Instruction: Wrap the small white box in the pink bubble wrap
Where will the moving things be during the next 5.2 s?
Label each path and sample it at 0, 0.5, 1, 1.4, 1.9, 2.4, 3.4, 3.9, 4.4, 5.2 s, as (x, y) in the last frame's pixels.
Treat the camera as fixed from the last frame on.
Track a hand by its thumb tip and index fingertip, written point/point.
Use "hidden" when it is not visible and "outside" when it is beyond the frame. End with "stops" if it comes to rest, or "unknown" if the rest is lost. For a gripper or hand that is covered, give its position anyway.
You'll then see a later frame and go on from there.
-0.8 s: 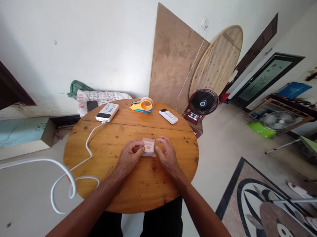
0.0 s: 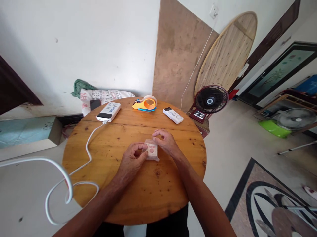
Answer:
right hand: (154, 138)/(152, 136) (153, 144)/(152, 146) (153, 149)/(150, 150) (153, 152)/(149, 153) (160, 144)/(158, 145) (154, 152)/(149, 153) (155, 149)/(151, 150) (153, 144)/(152, 139) (158, 139)/(155, 137) (155, 154)/(152, 139)

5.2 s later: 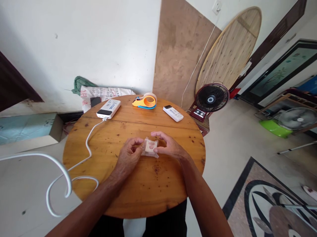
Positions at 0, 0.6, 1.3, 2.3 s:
left hand: (144, 145)/(144, 143) (145, 146)/(145, 144) (144, 147)/(146, 145) (148, 149)/(152, 144)

